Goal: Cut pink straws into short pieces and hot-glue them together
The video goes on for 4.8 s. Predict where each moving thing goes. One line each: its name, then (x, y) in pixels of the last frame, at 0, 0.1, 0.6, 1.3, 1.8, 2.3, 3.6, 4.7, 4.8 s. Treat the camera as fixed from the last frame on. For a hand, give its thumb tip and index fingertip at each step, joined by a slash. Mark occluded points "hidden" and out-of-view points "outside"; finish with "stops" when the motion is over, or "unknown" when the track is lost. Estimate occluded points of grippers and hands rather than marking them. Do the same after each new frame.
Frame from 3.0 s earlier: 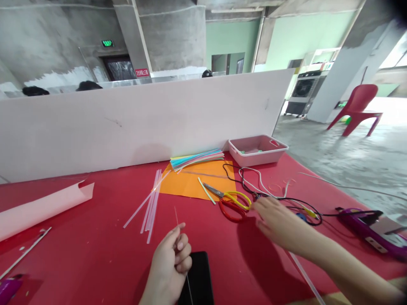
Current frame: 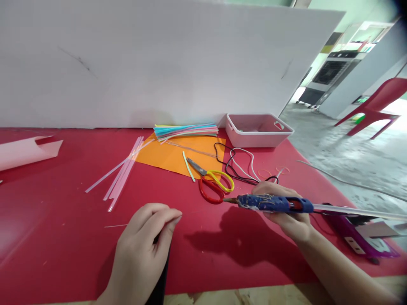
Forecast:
thin metal wire: (156, 221) (158, 225) (163, 225) stops
blue hot glue gun: (273, 203) (273, 208) (273, 210) (273, 210) (272, 210) (274, 210) (263, 215) stops
left hand: (173, 217)/(179, 219) (173, 220)/(181, 221) (172, 222)/(182, 224) (170, 222)/(181, 224) (170, 222)/(182, 224) (170, 223)/(181, 223) (175, 226)/(186, 229) stops
right hand: (263, 208)/(255, 207) (266, 214)/(253, 209) (270, 220)/(254, 213) (269, 219)/(255, 213) (270, 219)/(255, 213) (271, 219)/(255, 213) (270, 225)/(248, 217) (268, 225)/(248, 216) (267, 223)/(248, 217)

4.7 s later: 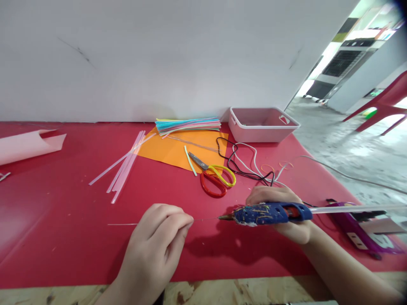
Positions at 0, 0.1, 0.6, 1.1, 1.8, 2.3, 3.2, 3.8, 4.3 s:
thin metal wire: (167, 222) (167, 222) (166, 220) (162, 218) (186, 219) (189, 226) (193, 229) (177, 220) (178, 226)
blue hot glue gun: (270, 213) (270, 213) (275, 211) (286, 202) (252, 229) (251, 229) (252, 227) (264, 211) (266, 217)
left hand: (179, 222)/(190, 225) (178, 221)/(190, 224) (176, 219)/(187, 222) (171, 214)/(176, 218) (192, 219)/(186, 227) (197, 222)/(188, 235) (202, 223)/(192, 238) (187, 220)/(176, 227) (190, 223)/(181, 219)
right hand: (272, 221)/(251, 212) (271, 219)/(251, 212) (274, 219)/(255, 211) (280, 209)/(263, 201) (251, 221)/(238, 210) (250, 221)/(237, 209) (254, 217)/(240, 206) (281, 215)/(261, 202) (268, 184)/(261, 181)

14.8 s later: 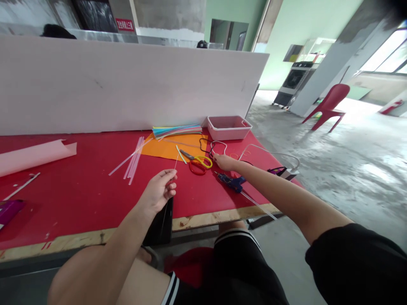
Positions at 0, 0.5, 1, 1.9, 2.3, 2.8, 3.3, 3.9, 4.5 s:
thin metal wire: hidden hidden hidden (170, 183) (166, 194) (171, 190) (176, 193) (179, 192) (163, 188)
blue hot glue gun: (231, 182) (231, 182) (231, 182) (231, 182) (231, 182) (231, 182) (238, 179) (233, 168) hidden

